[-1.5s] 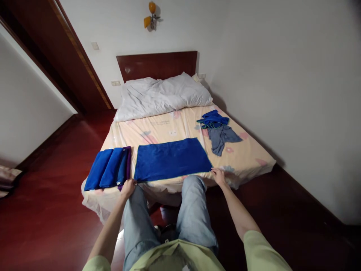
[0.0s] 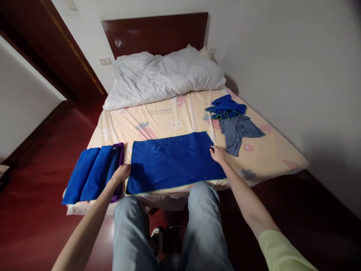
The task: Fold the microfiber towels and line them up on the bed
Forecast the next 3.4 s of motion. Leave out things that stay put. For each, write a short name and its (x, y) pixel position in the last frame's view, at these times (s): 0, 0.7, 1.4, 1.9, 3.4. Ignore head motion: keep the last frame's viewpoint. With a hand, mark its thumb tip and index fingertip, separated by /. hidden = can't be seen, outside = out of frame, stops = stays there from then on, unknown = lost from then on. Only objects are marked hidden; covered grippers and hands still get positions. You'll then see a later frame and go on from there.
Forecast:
left hand: (130, 167)/(131, 169) (134, 139)/(133, 139) (165, 156)/(161, 148) (142, 182)/(138, 173) (134, 213)/(128, 200)
right hand: (211, 149)/(209, 146) (208, 129)/(208, 129) (189, 148)/(190, 141) (218, 165)/(220, 157) (176, 184)/(178, 186)

